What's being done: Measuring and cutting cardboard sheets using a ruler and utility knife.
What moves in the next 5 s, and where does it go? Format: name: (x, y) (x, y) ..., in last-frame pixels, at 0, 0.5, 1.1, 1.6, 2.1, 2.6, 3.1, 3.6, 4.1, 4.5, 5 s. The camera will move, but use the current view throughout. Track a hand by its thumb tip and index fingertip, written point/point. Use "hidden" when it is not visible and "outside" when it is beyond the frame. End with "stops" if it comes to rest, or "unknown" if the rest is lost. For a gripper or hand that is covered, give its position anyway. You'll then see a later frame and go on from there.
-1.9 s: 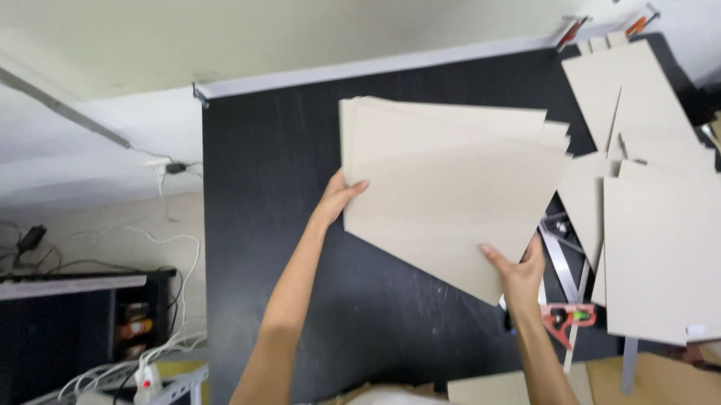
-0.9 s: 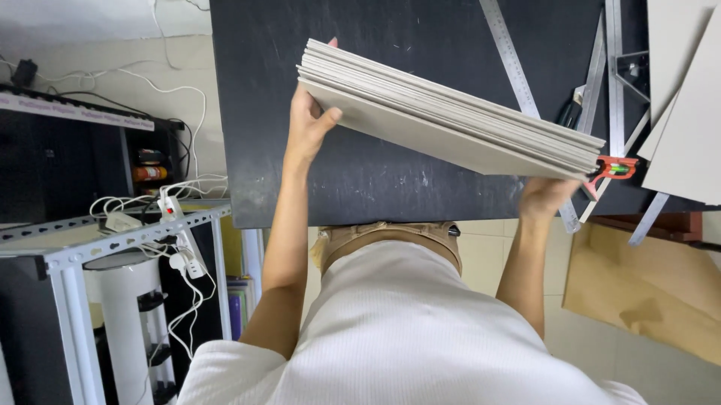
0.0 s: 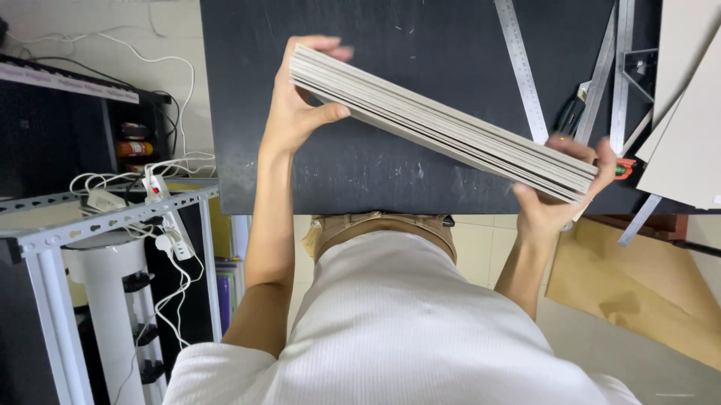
stack of grey cardboard sheets: (442, 125) (440, 130) (430, 125) (418, 128) (417, 129) (414, 118) stops
left hand: (346, 114)/(333, 44) (350, 122)/(333, 19) (334, 60)/(327, 36) (350, 69)/(315, 49) (343, 77)/(303, 38) (342, 82)/(297, 40) stops
right hand: (523, 192)/(610, 141) (523, 201)/(604, 163) (574, 196)/(560, 175) (476, 144)/(454, 128) (474, 146)/(453, 124) (479, 155)/(467, 128) (479, 157)/(471, 128) (474, 154)/(458, 131) (482, 127)/(461, 128) (474, 160)/(460, 139) (476, 154)/(459, 138)

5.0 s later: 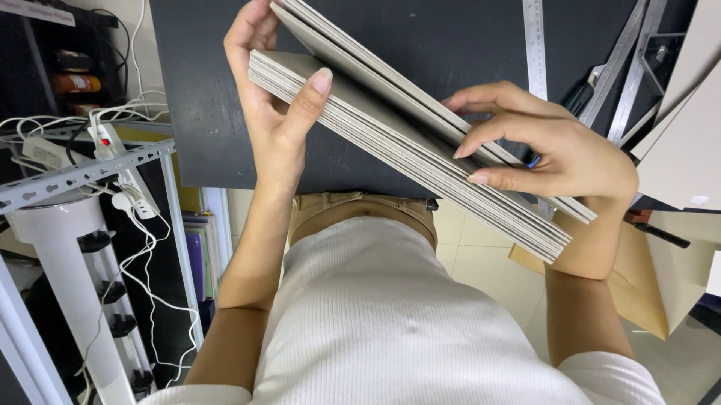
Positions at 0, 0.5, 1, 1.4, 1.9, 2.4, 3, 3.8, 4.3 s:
stack of grey cardboard sheets: (413, 133) (413, 132) (413, 132) (416, 132) (416, 133) (417, 133) (413, 132) (414, 137) (431, 138)
right hand: (479, 178)/(462, 157) (475, 193)/(468, 166) (477, 186)/(466, 168) (502, 164)/(475, 159) (482, 198)/(479, 164) (487, 186)/(479, 162) (478, 200)/(470, 180) (481, 192)/(461, 189) (568, 245)/(518, 147)

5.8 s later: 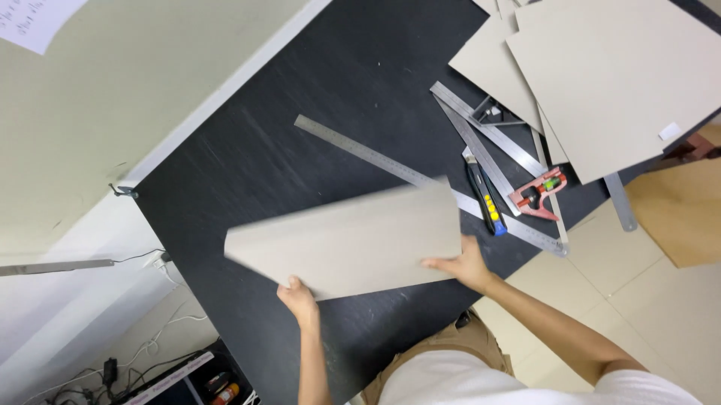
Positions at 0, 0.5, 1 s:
stack of grey cardboard sheets: (349, 239) (370, 91) (374, 8)
left hand: (291, 271)/(293, 274) (324, 125)/(318, 132) (341, 51)/(337, 53)
right hand: (420, 262)/(433, 244) (445, 16)/(433, 43) (470, 208)/(439, 210)

